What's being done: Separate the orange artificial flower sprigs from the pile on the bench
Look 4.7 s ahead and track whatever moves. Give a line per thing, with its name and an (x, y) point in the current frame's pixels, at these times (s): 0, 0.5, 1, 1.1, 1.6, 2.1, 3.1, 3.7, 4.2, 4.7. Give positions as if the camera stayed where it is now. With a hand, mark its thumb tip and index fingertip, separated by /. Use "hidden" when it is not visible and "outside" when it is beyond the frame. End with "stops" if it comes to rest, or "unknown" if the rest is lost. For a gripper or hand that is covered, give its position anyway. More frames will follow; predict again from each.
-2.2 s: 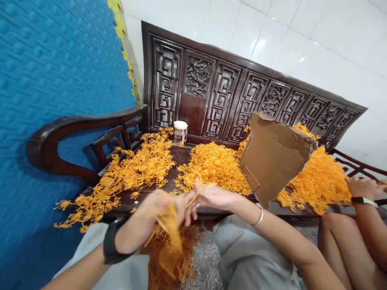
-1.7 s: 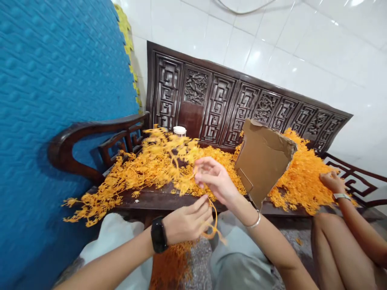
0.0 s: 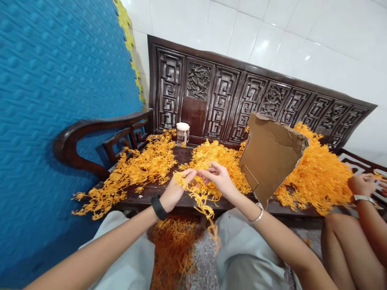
orange artificial flower sprig: (195, 190) (188, 189) (185, 177) (170, 173) (167, 168) (171, 173) (184, 175) (192, 169) (174, 181) (171, 177)
left hand: (201, 172)/(203, 176) (196, 187)/(187, 203) (190, 170)/(175, 185) (180, 169)/(165, 186) (170, 166)/(176, 175) (173, 171)/(175, 176) (190, 173)/(192, 174) (197, 168)/(202, 166) (179, 183)/(183, 182) (173, 180)/(173, 183)
right hand: (200, 172)/(202, 170) (214, 173)/(217, 177) (229, 146)/(230, 152) (250, 138)/(250, 144) (226, 151)/(229, 151) (225, 150)/(227, 149) (213, 151)/(214, 154) (222, 145)/(220, 147) (236, 141)/(238, 141) (218, 151)/(220, 152)

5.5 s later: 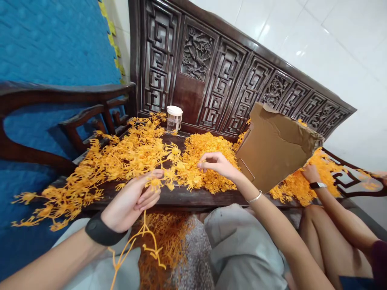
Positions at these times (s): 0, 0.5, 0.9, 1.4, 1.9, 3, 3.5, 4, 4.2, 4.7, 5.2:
orange artificial flower sprig: (162, 174) (178, 175) (174, 194) (157, 196) (165, 194) (184, 244) (181, 250) (179, 219) (178, 208) (165, 178) (173, 179)
left hand: (166, 175)/(152, 188) (183, 172)/(188, 175) (177, 191)/(182, 194) (159, 194)/(166, 195) (165, 191)/(172, 191) (194, 195)/(196, 192) (187, 179)/(202, 186) unknown
right hand: (199, 166)/(201, 169) (210, 148)/(210, 154) (243, 135)/(241, 137) (222, 141)/(224, 141) (220, 144)/(220, 146) (144, 224)/(163, 212) (132, 214)/(148, 216) (145, 192)/(143, 194) (199, 148)/(195, 154) (188, 185)/(188, 185) (198, 158)/(198, 159)

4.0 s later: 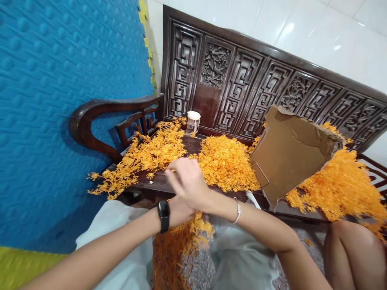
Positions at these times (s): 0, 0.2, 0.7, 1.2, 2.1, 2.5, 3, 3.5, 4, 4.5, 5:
orange artificial flower sprig: (192, 201) (192, 192) (183, 168) (189, 168) (195, 171) (204, 164) (206, 177) (196, 166) stops
right hand: (169, 173)/(168, 176) (210, 144)/(207, 149) (201, 175)/(201, 176) (210, 154)/(210, 155) (219, 150)/(218, 154) (247, 138)/(244, 142) (245, 146)/(247, 146) (242, 146)/(241, 146) (212, 173)/(206, 166) (210, 172)/(210, 173) (208, 172)/(211, 173)

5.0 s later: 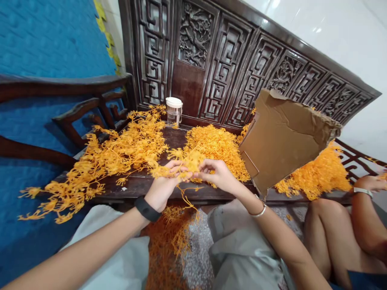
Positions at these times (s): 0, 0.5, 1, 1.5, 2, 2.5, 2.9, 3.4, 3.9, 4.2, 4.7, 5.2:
orange artificial flower sprig: (180, 169) (180, 184) (186, 188) (188, 184) (165, 214) (177, 201) (193, 204) (193, 205) (189, 205) (183, 199) (173, 203) (172, 203)
left hand: (193, 174)/(186, 165) (192, 175)/(185, 168) (194, 179)/(196, 175) (195, 171)/(196, 164) (183, 189)/(179, 172) (186, 185)/(184, 170) (203, 192)/(201, 175) (204, 192)/(202, 174) (201, 184)/(202, 170) (193, 178)/(196, 170) (191, 179)/(191, 176) (190, 181)/(191, 178)
right hand: (194, 174)/(198, 175) (193, 179)/(195, 179) (192, 180)/(196, 180) (192, 175)/(197, 178) (232, 170)/(227, 175) (215, 185)/(212, 184) (208, 184)/(208, 174) (206, 189)/(205, 192) (209, 185)/(215, 181) (227, 165)/(226, 163) (236, 136)/(235, 139) (231, 136)/(232, 138)

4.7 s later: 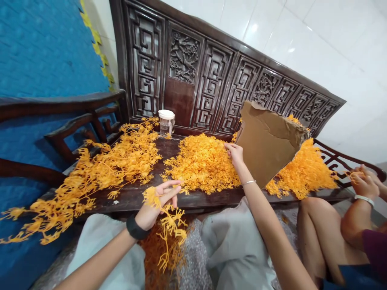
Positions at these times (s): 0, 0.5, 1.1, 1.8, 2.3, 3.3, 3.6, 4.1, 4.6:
orange artificial flower sprig: (166, 211) (166, 211) (167, 206) (188, 247) (154, 283) (163, 259) (162, 255) (148, 260) (177, 220)
left hand: (183, 185)/(184, 183) (183, 188)/(184, 185) (178, 183)/(182, 188) (196, 222)/(191, 238) (164, 242)/(162, 255) (171, 225)/(172, 234) (169, 228)/(169, 236) (163, 220)/(159, 231) (193, 191)/(195, 196)
right hand: (225, 143)/(224, 146) (221, 144)/(222, 145) (196, 171)/(192, 177) (240, 165)/(238, 163) (231, 145)/(231, 145) (216, 153)/(202, 168) (198, 209)/(192, 196) (197, 193)/(193, 188) (211, 163)/(210, 166)

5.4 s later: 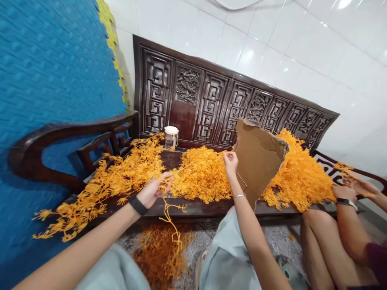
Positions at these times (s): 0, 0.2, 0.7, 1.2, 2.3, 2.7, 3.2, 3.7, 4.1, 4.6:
orange artificial flower sprig: (167, 185) (164, 185) (166, 184) hidden (171, 197) (176, 195) (180, 178) (175, 183) (174, 182) (167, 189)
small orange floret: hidden hidden hidden hidden hidden hidden (188, 173) (229, 150) (221, 158) hidden
right hand: (226, 154)/(227, 154) (220, 155)/(221, 154) (217, 159)/(217, 159) (190, 175)/(189, 178) (182, 187)/(182, 186) (183, 185)/(186, 186) (189, 173)/(191, 176) (228, 153)/(227, 156) (218, 158)/(219, 156) (213, 160)/(213, 159)

